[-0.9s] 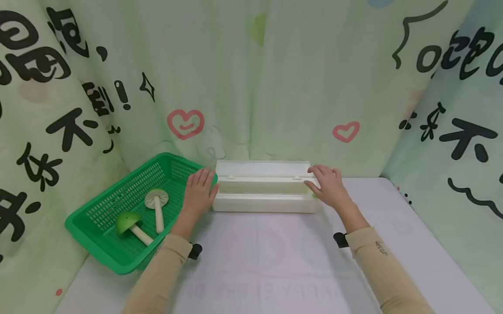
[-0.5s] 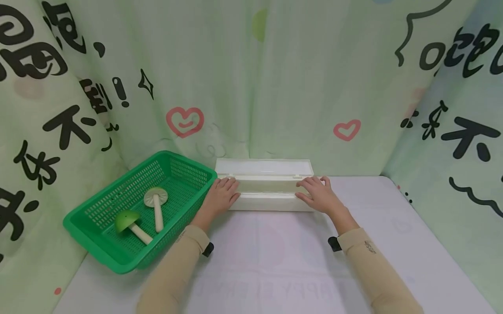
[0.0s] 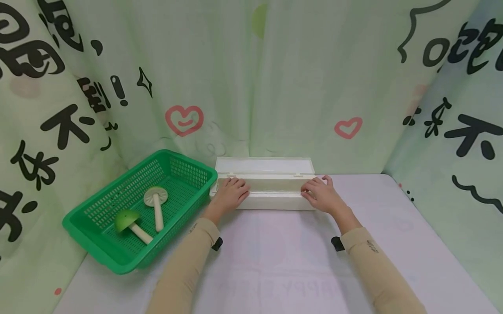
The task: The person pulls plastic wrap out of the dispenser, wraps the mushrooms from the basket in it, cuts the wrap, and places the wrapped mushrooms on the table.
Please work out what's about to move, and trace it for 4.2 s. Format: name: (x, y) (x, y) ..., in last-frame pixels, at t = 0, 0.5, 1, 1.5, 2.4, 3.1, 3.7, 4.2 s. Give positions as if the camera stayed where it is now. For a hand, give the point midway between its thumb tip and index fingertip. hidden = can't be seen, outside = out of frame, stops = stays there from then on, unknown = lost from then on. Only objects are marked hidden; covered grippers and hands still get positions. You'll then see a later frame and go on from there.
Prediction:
left hand: (255, 191) (249, 188) (245, 186) (242, 185) (240, 182) (237, 179) (238, 183) (240, 189)
right hand: (307, 193) (310, 193) (312, 190) (311, 185) (314, 187) (315, 184) stops

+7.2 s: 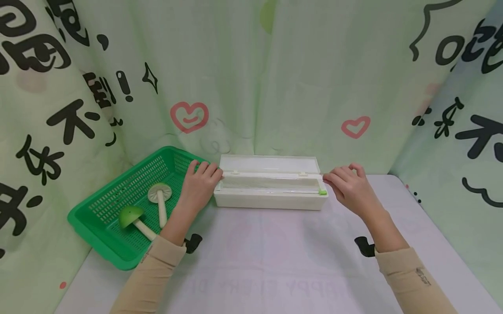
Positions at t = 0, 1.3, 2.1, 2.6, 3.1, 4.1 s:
clear plastic wrap sheet: (273, 181) (272, 182) (271, 183) (271, 185) (271, 187) (272, 233)
left hand: (227, 174) (223, 173) (219, 171) (217, 173) (217, 176) (226, 251)
right hand: (330, 181) (334, 183) (337, 184) (339, 186) (339, 191) (334, 262)

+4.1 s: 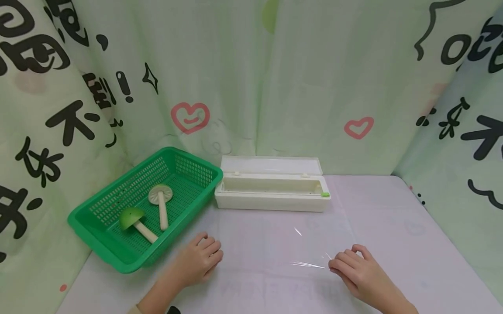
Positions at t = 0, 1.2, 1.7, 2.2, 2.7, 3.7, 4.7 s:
green-capped mushroom with white stem: (162, 202) (162, 202) (162, 202) (162, 202) (162, 202) (163, 202) (175, 168)
left hand: (227, 254) (229, 264) (230, 261) (217, 229) (164, 158) (166, 182) (188, 162)
right hand: (337, 266) (325, 274) (327, 268) stops

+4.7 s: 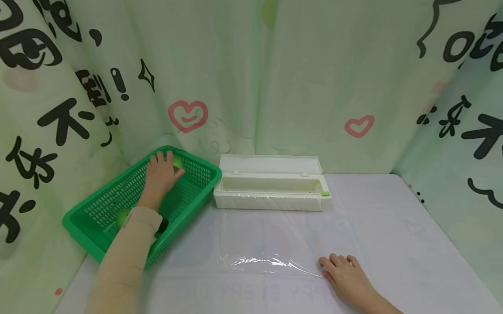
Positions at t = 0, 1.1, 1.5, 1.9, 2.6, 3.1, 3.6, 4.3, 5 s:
green-capped mushroom with white stem: (173, 168) (294, 246) (290, 247) (288, 246) (281, 247) (281, 247) (281, 247) (277, 234) (276, 225)
clear plastic wrap sheet: (271, 242) (267, 228) (265, 229) (263, 229) (279, 233) (273, 237) (273, 237) (273, 227) (272, 219)
left hand: (186, 161) (306, 243) (302, 246) (301, 243) (285, 243) (251, 261) (245, 257) (242, 242) (241, 219)
right hand: (327, 267) (328, 267) (327, 266) (327, 267) (327, 266) (322, 267) (324, 271) (324, 248) (317, 219)

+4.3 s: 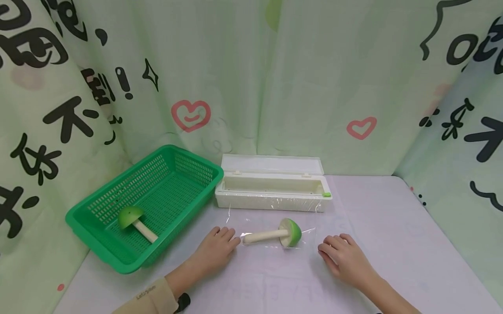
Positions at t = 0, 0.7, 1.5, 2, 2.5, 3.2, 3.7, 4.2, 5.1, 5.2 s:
green-capped mushroom with white stem: (278, 234) (277, 226) (277, 224) (276, 224) (277, 223) (277, 221) (278, 220) (277, 217) stops
clear plastic wrap sheet: (273, 227) (273, 219) (272, 218) (272, 218) (272, 216) (272, 215) (272, 214) stops
left hand: (243, 241) (242, 218) (251, 214) (252, 213) (272, 225) (271, 218) (270, 218) (273, 223) (268, 215) (269, 215)
right hand: (325, 249) (318, 220) (305, 217) (304, 217) (303, 217) (300, 220) (297, 220) (294, 218) stops

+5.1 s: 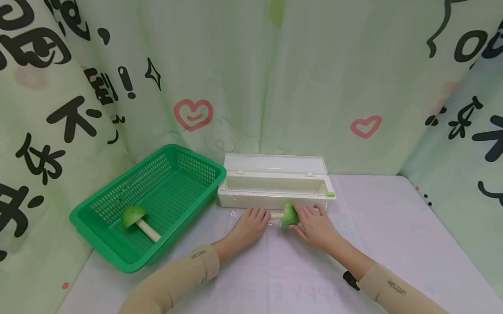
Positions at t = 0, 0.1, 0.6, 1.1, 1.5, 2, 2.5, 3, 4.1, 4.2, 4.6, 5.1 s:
green-capped mushroom with white stem: (281, 215) (280, 215) (282, 212) (283, 207) (283, 202) (284, 186) (284, 176) (286, 178) (292, 186) (292, 186) (293, 189) (296, 199)
clear plastic wrap sheet: (275, 210) (275, 210) (275, 204) (277, 202) (277, 198) (278, 190) (279, 184) (279, 186) (284, 191) (284, 191) (286, 196) (288, 197)
left hand: (271, 215) (271, 215) (274, 213) (277, 209) (278, 200) (280, 185) (279, 176) (280, 176) (283, 183) (283, 184) (284, 186) (287, 196)
right hand: (296, 215) (296, 215) (296, 212) (298, 207) (298, 202) (300, 187) (302, 178) (305, 180) (312, 187) (312, 188) (314, 191) (317, 200)

